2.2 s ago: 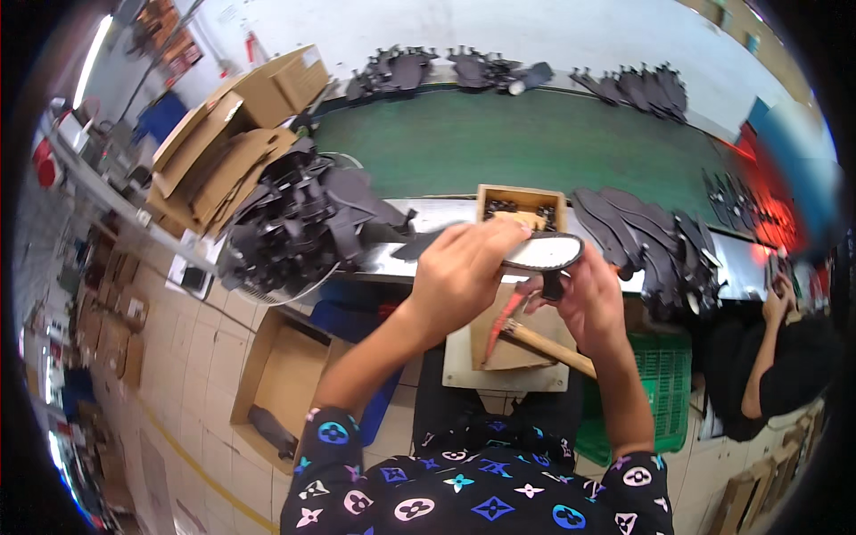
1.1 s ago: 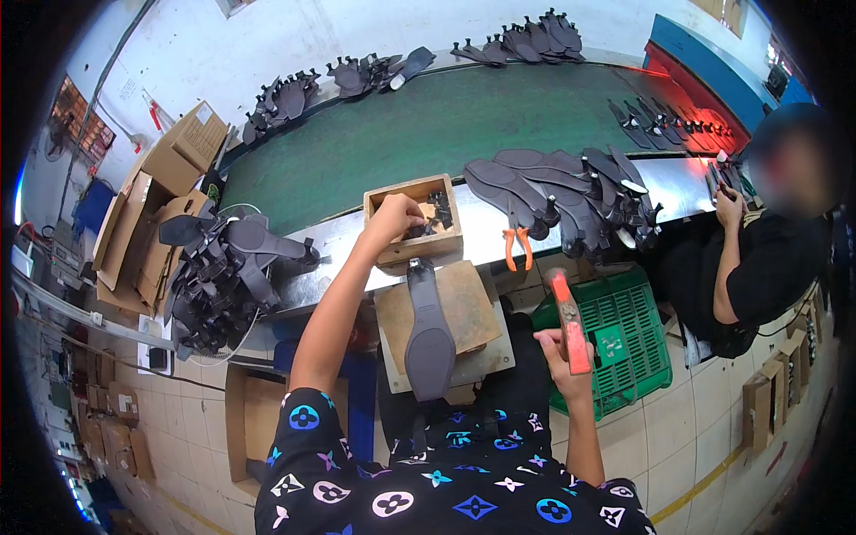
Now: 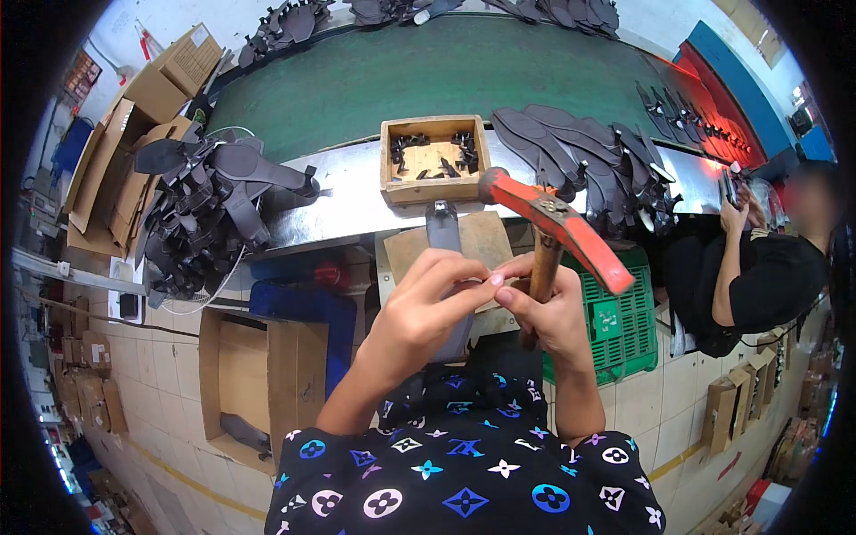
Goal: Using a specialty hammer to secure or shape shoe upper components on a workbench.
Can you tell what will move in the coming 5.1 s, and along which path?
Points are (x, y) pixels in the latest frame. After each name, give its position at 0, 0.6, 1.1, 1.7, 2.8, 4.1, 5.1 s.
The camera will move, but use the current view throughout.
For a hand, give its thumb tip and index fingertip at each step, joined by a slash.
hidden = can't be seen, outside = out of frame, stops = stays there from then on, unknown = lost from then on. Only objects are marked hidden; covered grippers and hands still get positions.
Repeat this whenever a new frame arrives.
red-headed hammer with wooden handle: (547, 247) (537, 226) (481, 217) (453, 235) (470, 231) (508, 232) (497, 265)
dark heeled shoe sole: (448, 274) (446, 291) (460, 306) (465, 318) (461, 316) (460, 312) (464, 310)
small black heel tip: (491, 280) (484, 264) (454, 229) hidden (451, 238) (451, 236) (472, 299)
left hand: (470, 294)/(494, 274) (448, 221)/(443, 200) (454, 242)/(448, 225) (451, 248)/(445, 231) (449, 254)/(451, 242) (455, 247)/(452, 225) (453, 267)/(445, 231)
right hand: (496, 295)/(497, 277) (492, 269)/(491, 259) (468, 240)/(467, 225) (472, 249)/(461, 230) (463, 253)/(463, 231) (493, 274)/(497, 247) (504, 292)/(503, 257)

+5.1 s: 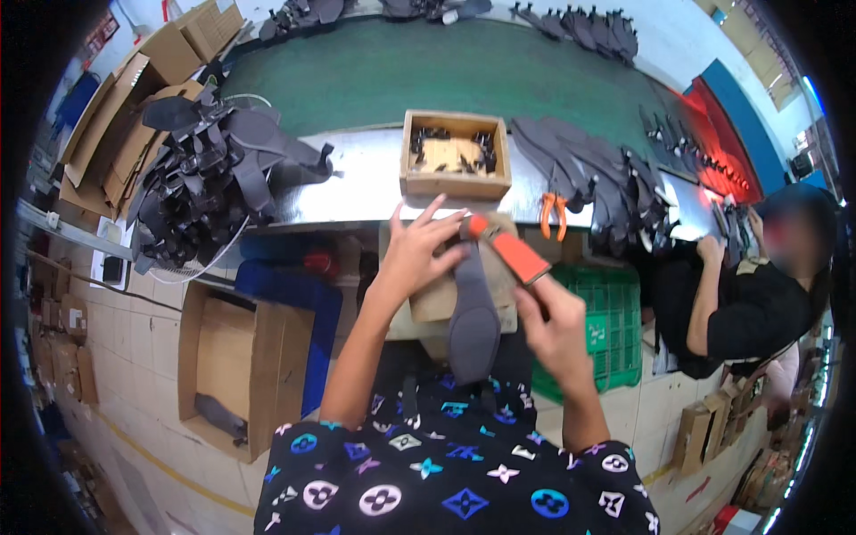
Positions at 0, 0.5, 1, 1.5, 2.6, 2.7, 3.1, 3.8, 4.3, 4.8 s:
red-headed hammer with wooden handle: (516, 265) (499, 283) stops
dark heeled shoe sole: (472, 308) (495, 410) (504, 430) (492, 417) (471, 337) (390, 287) (142, 172) (146, 88) hidden hidden
dark heeled shoe sole: (554, 151) (554, 151) (554, 151) (554, 151) (554, 151) (554, 151) (554, 151) (554, 151) (572, 155) (433, 318)
small black heel tip: (490, 296) (505, 342) (521, 374) (492, 357) (524, 267) hidden hidden hidden hidden hidden
left hand: (466, 264)/(461, 228) (505, 368)/(515, 377) (517, 396)/(530, 412) (491, 374)/(496, 371) (441, 340)/(450, 311) (365, 272)/(364, 241) (157, 161)/(152, 170) (135, 136)/(111, 135) (147, 138)/(127, 136) (457, 265)/(454, 242)
right hand: (520, 292)/(523, 258) (516, 321)/(488, 299) (539, 385)/(497, 375) (486, 369)/(465, 354) (531, 276)/(531, 248) (588, 216)/(602, 197) (670, 168)/(674, 164) (596, 135)/(605, 121) (590, 167)/(599, 162) (469, 279)/(505, 211)

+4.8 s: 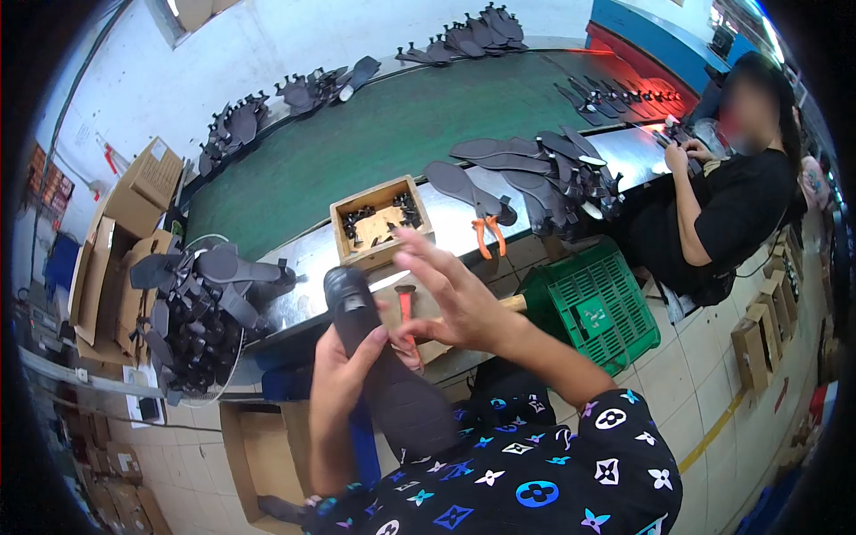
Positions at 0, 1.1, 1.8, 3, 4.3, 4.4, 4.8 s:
red-headed hammer with wooden handle: (417, 328) (542, 300) (463, 248) (443, 282) (435, 307) (440, 309) (427, 310)
dark heeled shoe sole: (388, 374) (432, 349) (434, 349) (448, 348) (454, 349) (453, 348) (468, 435)
small black heel tip: hidden (410, 217) (429, 281) (407, 291) hidden hidden (435, 371)
left hand: (378, 328)/(377, 310) (400, 222)/(403, 218) (399, 293)/(384, 280) (408, 301)/(406, 285) (425, 316)/(399, 277) (417, 313)/(405, 290) (443, 394)/(457, 393)
right hand: (402, 333)/(396, 271) (514, 318)/(511, 306) (434, 289)/(435, 278) (449, 315)/(443, 287) (454, 337)/(448, 305) (452, 337)/(444, 305) (440, 333)/(431, 308)

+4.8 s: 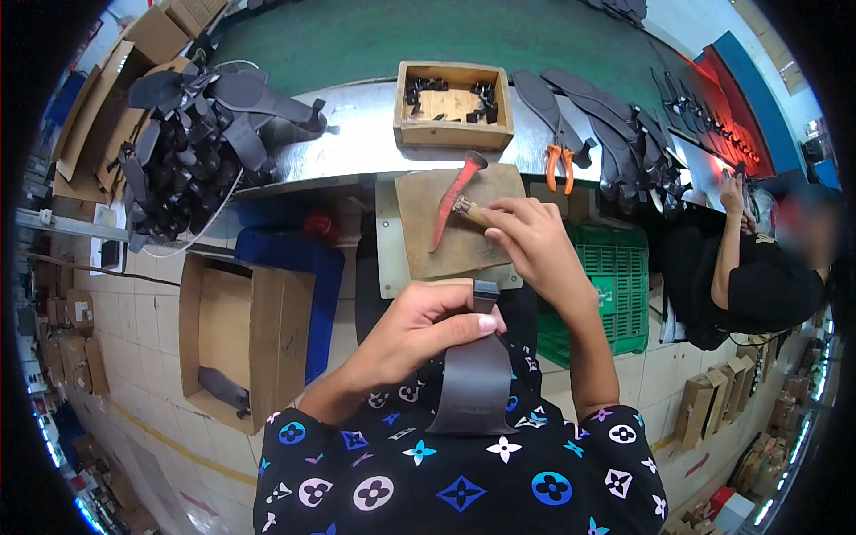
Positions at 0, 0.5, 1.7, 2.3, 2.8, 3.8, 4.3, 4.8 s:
red-headed hammer with wooden handle: (479, 214) (488, 224) (488, 224) (488, 224) (488, 224) (488, 224) (591, 292) (598, 287)
dark heeled shoe sole: (475, 372) (481, 409) (558, 453) (583, 415) (596, 328) (623, 306) (635, 295) (635, 295)
dark heeled shoe sole: hidden hidden hidden hidden hidden (489, 126) (469, 238) (481, 227)
small black heel tip: (486, 289) (495, 330) (628, 414) (622, 346) (661, 272) hidden hidden hidden
left hand: (489, 321)/(498, 323) (497, 357)/(508, 390) (618, 427)/(597, 455) (636, 377)/(624, 398) (610, 256)/(615, 236) (480, 162)/(449, 111) (474, 190)/(436, 139) (398, 99)/(406, 95)
right hand: (491, 245)/(488, 213) (528, 320)/(472, 338) (626, 434)/(620, 385) (636, 408)/(577, 340) (623, 320)/(625, 295) (499, 190)/(523, 124) (567, 300)/(569, 304) (582, 288)/(572, 291)

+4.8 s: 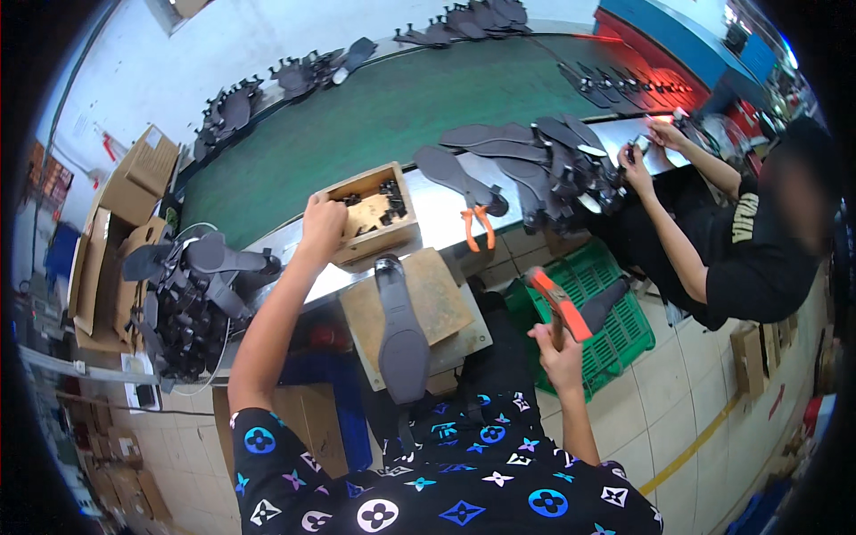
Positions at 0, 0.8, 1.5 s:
red-headed hammer with wooden handle: (559, 316) (481, 279) (459, 229)
small black heel tip: hidden (405, 300) (422, 267)
left hand: (329, 222)/(334, 215) (393, 323)/(321, 277) (388, 280)/(366, 251)
right hand: (540, 325)/(534, 330) (425, 322)/(421, 291) (430, 280)/(425, 263)

